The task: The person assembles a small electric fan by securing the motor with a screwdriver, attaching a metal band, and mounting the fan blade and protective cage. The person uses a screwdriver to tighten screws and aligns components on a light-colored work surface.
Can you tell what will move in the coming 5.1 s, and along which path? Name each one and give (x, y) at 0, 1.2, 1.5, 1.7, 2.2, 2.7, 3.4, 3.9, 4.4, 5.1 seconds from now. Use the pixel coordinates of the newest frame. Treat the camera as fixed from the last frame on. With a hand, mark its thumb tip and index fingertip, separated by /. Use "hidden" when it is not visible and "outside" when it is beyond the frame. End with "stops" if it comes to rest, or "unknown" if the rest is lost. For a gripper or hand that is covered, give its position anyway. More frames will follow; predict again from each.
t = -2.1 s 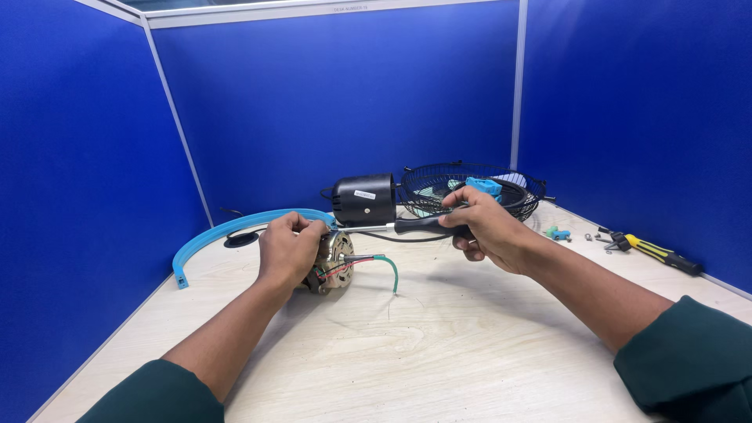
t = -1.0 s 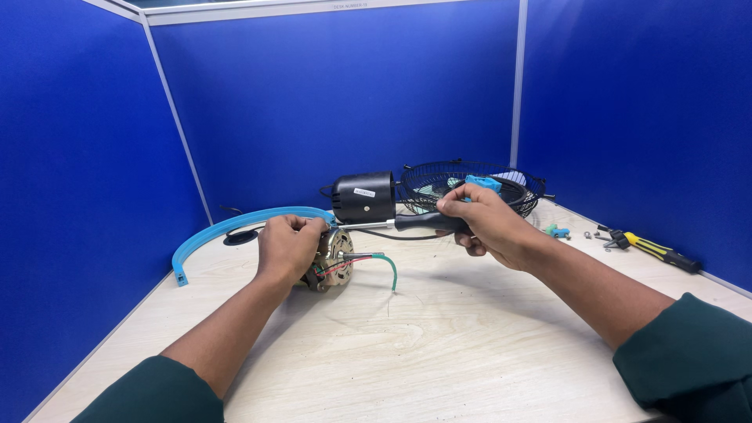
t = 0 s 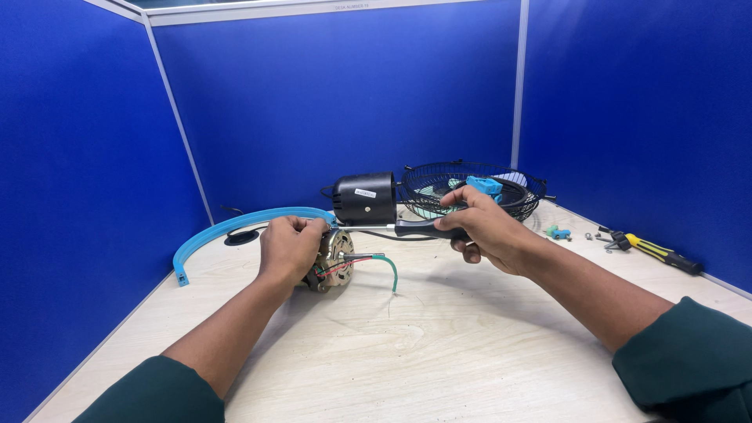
right hand: (437, 218)/(441, 205) (439, 199)/(443, 203) (441, 220)/(442, 209) (442, 202)/(445, 218) (440, 214)/(445, 200) (442, 199)/(447, 204) (440, 205)/(446, 205) (440, 206)/(442, 221) (437, 206)/(436, 230) (434, 223)/(435, 221)

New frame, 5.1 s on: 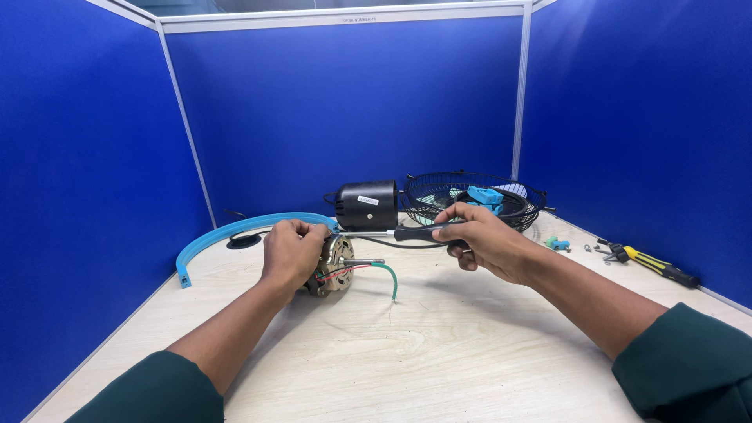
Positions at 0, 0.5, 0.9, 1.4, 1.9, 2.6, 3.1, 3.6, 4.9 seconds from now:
black-handled screwdriver: (407, 234) (407, 239) (413, 235) (433, 237) (426, 256) (425, 255) (456, 259) stops
left hand: (324, 228)/(319, 243) (324, 230)/(317, 241) (327, 228)/(321, 240) (313, 216)/(319, 229) (313, 224)/(324, 237) (319, 229)/(333, 243) (334, 221)/(332, 214) (432, 247)/(436, 247) (450, 274)/(446, 272)
right hand: (435, 231)/(436, 229) (439, 221)/(436, 245) (433, 227)/(433, 234) (445, 234)/(448, 233) (438, 265)/(446, 255) (441, 276)/(447, 253) (452, 243)/(464, 244) (518, 229)/(520, 229) (590, 234)/(589, 225)

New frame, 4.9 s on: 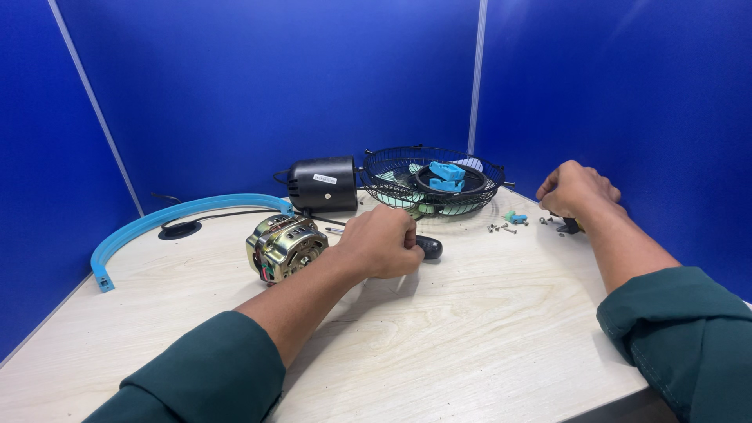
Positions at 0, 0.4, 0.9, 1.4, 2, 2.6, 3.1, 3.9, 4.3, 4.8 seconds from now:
small metal screw: hidden hidden hidden hidden (439, 230) (424, 224) (421, 215) (420, 209) stops
left hand: (409, 256)/(404, 254) (409, 257)/(403, 255) (407, 255)/(401, 255) (408, 254)/(400, 253) (422, 244)/(419, 225) (419, 229)/(420, 224) (417, 223)/(416, 219) (413, 209)/(418, 217) (420, 218)/(412, 215) (422, 215)/(415, 212)
right hand: (542, 207)/(541, 198) (554, 221)/(552, 213) (561, 229)/(563, 221) (544, 241)/(548, 233) (444, 229)/(443, 230) (430, 218)/(426, 220) (429, 211)/(426, 212) (427, 204)/(425, 209) (426, 206)/(426, 209) (428, 197)/(426, 205)

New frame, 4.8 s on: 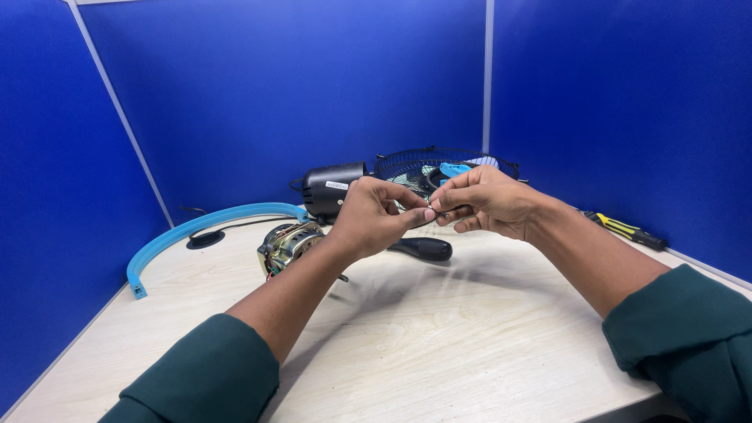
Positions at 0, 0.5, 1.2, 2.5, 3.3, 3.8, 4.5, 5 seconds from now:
metal fan motor with wires: (289, 250) (289, 250) (289, 250) (297, 258) (303, 268) (330, 256) stops
small metal screw: (431, 208) (428, 204) (429, 205) (360, 236) (341, 244) (349, 237) stops
left hand: (431, 215)/(424, 213) (429, 212)/(424, 209) (431, 214)/(422, 212) (257, 221)/(262, 227) (270, 259)/(272, 263) (302, 265)/(306, 266) (313, 247)/(310, 247) (325, 250)/(320, 247)
right hand: (436, 198)/(435, 206) (433, 194)/(433, 203) (434, 196)/(433, 207) (364, 240)/(367, 238) (349, 250)/(350, 248) (353, 239)/(351, 238) (356, 240)/(354, 237) (350, 240)/(353, 231)

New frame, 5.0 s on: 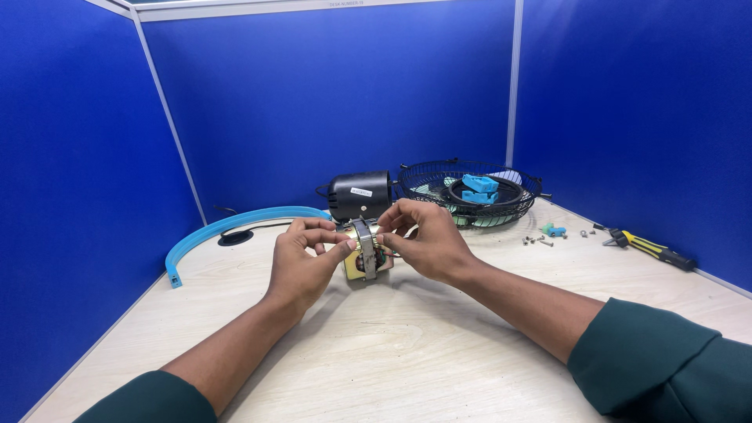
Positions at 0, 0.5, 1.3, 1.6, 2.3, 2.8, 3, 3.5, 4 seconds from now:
black-handled screwdriver: (428, 248) (428, 248) (428, 248) (428, 248) (428, 248) (428, 248) (426, 255) (425, 237) (450, 230)
right hand: (378, 239)/(382, 231) (379, 242)/(381, 227) (381, 244)/(381, 230) (380, 246)/(378, 232) (380, 244)/(378, 238) (430, 238)/(427, 231) (431, 250)/(435, 241) (444, 240)/(446, 243) (480, 224)/(477, 232)

